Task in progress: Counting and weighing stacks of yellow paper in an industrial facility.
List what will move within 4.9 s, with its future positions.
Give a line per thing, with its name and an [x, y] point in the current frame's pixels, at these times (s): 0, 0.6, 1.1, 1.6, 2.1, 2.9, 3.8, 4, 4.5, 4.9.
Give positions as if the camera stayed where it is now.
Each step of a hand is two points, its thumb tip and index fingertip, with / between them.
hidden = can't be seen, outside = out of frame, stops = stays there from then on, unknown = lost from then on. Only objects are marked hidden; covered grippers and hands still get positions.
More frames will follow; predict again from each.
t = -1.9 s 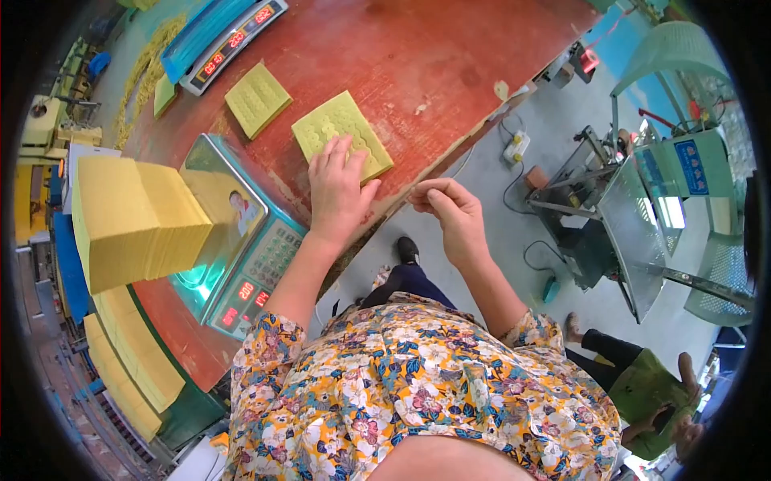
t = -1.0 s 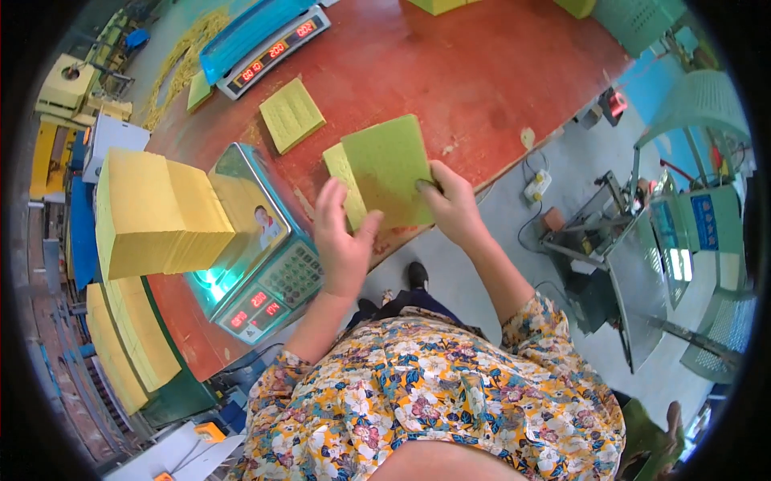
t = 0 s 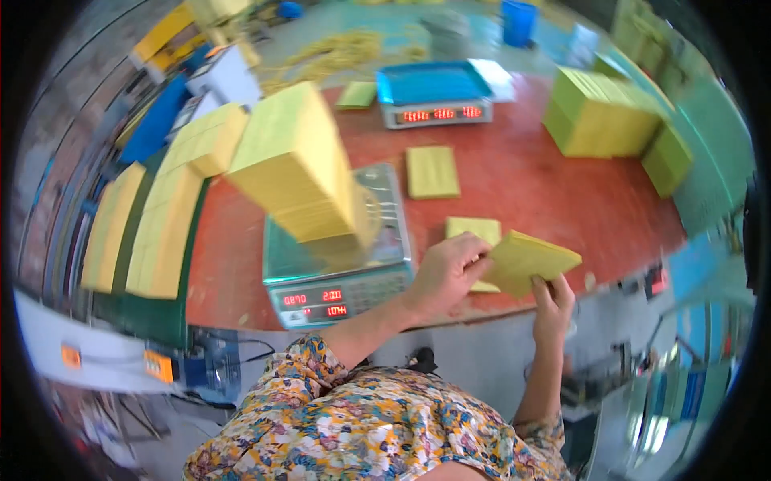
thin bundle of yellow sheets: [528, 261] [257, 107] [292, 106] [290, 115] [273, 124] hidden hidden hidden hidden hidden
left hand: [489, 262]/[484, 254] [225, 104]/[224, 118] [259, 108]/[257, 120] [257, 112]/[253, 126] [212, 148]/[219, 165] [141, 279]/[162, 280] [227, 219]/[238, 204] [182, 197]/[201, 173] [217, 140]/[254, 120] [289, 176]/[305, 170]
right hand: [536, 278]/[534, 267] [286, 82]/[299, 61] [314, 88]/[327, 71] [320, 96]/[334, 81] [355, 112]/[353, 103] [387, 296]/[375, 281] [511, 336]/[504, 320] [428, 276]/[434, 234] [325, 129]/[333, 97] [355, 164]/[351, 153]

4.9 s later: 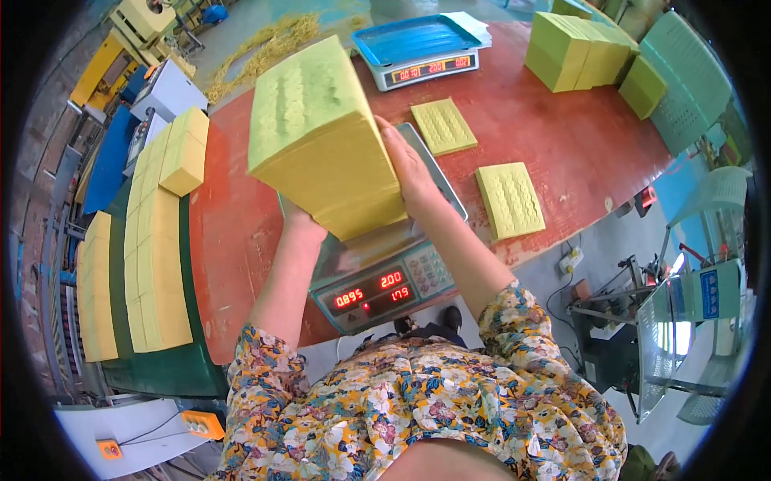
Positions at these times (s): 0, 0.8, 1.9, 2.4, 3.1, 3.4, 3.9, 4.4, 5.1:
tall stack of yellow paper: [325, 144] [372, 187] [618, 126] [656, 117] [638, 85] [636, 82] [632, 87] stops
left hand: [304, 163]/[318, 153] [302, 163]/[338, 153] [623, 110]/[612, 110] [636, 143]/[649, 121] [635, 96]/[649, 78] [633, 87]/[645, 70] [628, 171]/[628, 138] [351, 377]/[325, 362] [161, 253]/[158, 246]
right hand: [390, 132]/[374, 122] [451, 247]/[440, 246] [625, 164]/[614, 163] [612, 188]/[614, 177] [625, 128]/[624, 121] [621, 123]/[622, 116] [578, 156]/[566, 153] [350, 362]/[325, 353] [177, 205]/[173, 203]

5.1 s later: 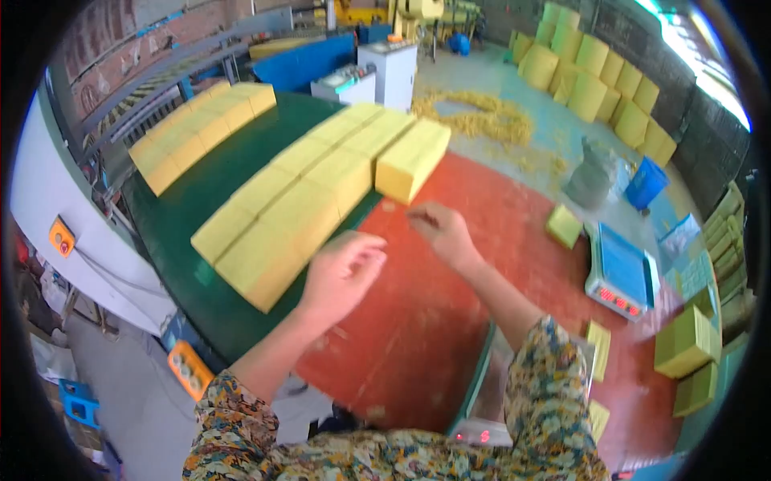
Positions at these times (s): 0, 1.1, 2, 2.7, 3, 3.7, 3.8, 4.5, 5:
block of yellow paper: [404, 172] [421, 214] [390, 399] [380, 406] [411, 430] [568, 368] [561, 370] stops
block of yellow paper: [429, 141] [440, 175] [434, 326] [432, 339] [432, 339] [432, 339] [432, 339] [432, 339] [407, 378]
left hand: [379, 259]/[380, 247] [427, 208]/[410, 183] [395, 403]/[380, 360] [373, 398]/[366, 365] [379, 415]/[386, 379] [528, 370]/[540, 361] [506, 376]/[527, 375] [476, 332]/[459, 284] [373, 388]/[418, 377]
right hand: [416, 224]/[411, 215] [434, 161]/[449, 158] [434, 309]/[458, 293] [398, 441]/[390, 429] [438, 473]/[435, 451] [580, 385]/[588, 366] [570, 385]/[575, 368] [532, 432]/[535, 424] [421, 324]/[423, 309]

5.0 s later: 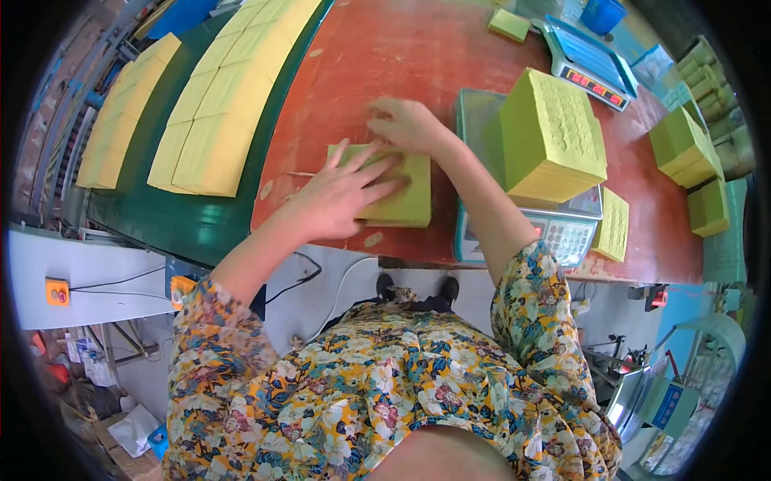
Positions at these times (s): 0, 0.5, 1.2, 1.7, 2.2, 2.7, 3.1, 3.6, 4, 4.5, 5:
block of yellow paper: [548, 138] [548, 138] [548, 138] [548, 138] [548, 138] [548, 138] [515, 164] [526, 160] [536, 155] stops
block of yellow paper: [385, 188] [343, 230] [442, 133] [572, 87] [573, 94] [563, 95] [542, 80] [558, 83] [572, 102] stops
left hand: [357, 215]/[396, 182] [297, 257]/[320, 245] [323, 166]/[343, 131] [583, 44]/[562, 59] [580, 57]/[553, 66] [552, 51]/[530, 58] [505, 77]/[504, 75] [502, 88]/[497, 86] [379, 272]/[412, 256] [402, 312]/[438, 303] [407, 295]/[440, 295]
right hand: [375, 124]/[374, 113] [366, 209]/[377, 210] [554, 157]/[511, 142] [600, 95]/[579, 98] [597, 101]/[576, 104] [591, 108]/[572, 110] [597, 103]/[569, 86] [613, 143]/[585, 117] [574, 321]/[548, 293] [533, 355]/[509, 331] [531, 337]/[503, 317]

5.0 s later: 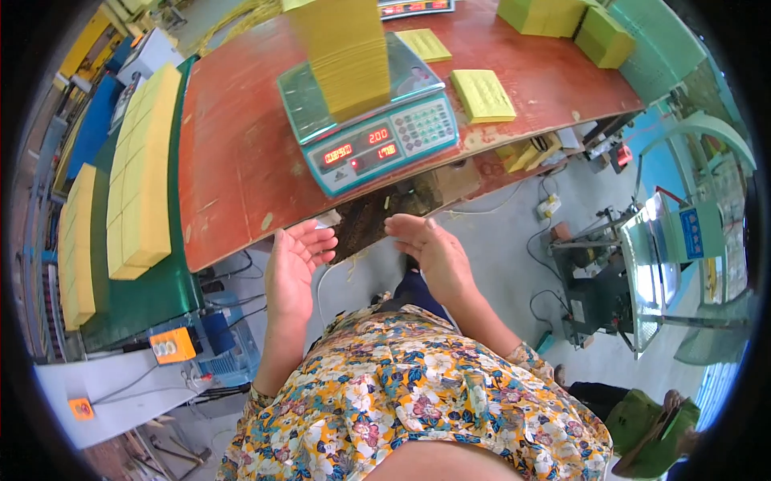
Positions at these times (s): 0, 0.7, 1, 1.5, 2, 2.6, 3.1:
few embossed yellow sheets: hidden [491, 86] [485, 90] [503, 93] [507, 82] outside outside
left hand: [276, 231]/[316, 223] [490, 117]/[489, 106] [483, 125]/[482, 111] [498, 124]/[497, 118] [470, 97]/[472, 101] outside outside/[281, 7]
right hand: [431, 218]/[396, 218] [543, 146]/[521, 143] [549, 136]/[529, 134] [535, 129]/[521, 131] [528, 106]/[521, 98] outside outside

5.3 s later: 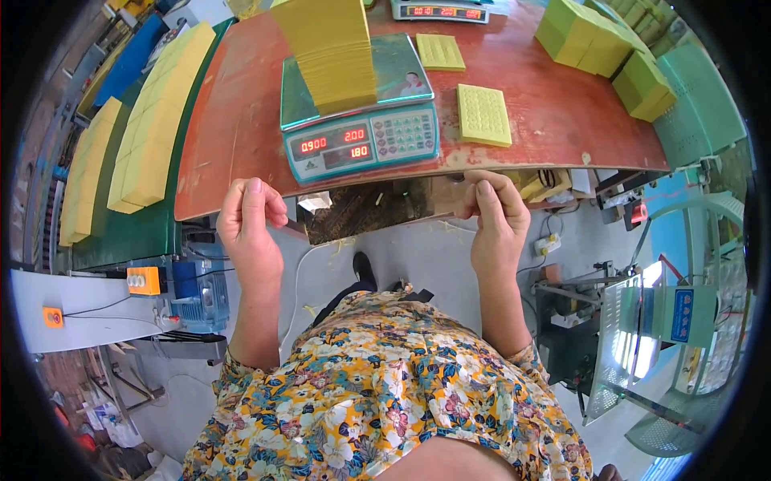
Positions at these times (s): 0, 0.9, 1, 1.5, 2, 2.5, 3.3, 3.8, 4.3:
block of yellow paper: [340, 79] [340, 79] [340, 79] [340, 86] [356, 102] [377, 100] [589, 133] [608, 130] [617, 117]
block of yellow paper: [323, 24] [323, 24] [323, 24] [328, 20] [333, 38] [354, 27] [604, 87] [641, 89] [638, 79]
left hand: [252, 182]/[269, 201] [235, 89]/[249, 100] [241, 72]/[257, 79] [295, 58]/[309, 59] [277, 75]/[299, 71] [307, 9]/[332, 19] [597, 78]/[591, 85] [634, 79]/[623, 44] [623, 102]/[642, 85]
right hand: [481, 184]/[469, 176] [409, 86]/[398, 85] [404, 77]/[395, 74] [380, 59]/[374, 57] [393, 105]/[394, 94] [401, 114]/[383, 118] [609, 142]/[596, 141] [616, 155]/[618, 157] [604, 128]/[612, 131]

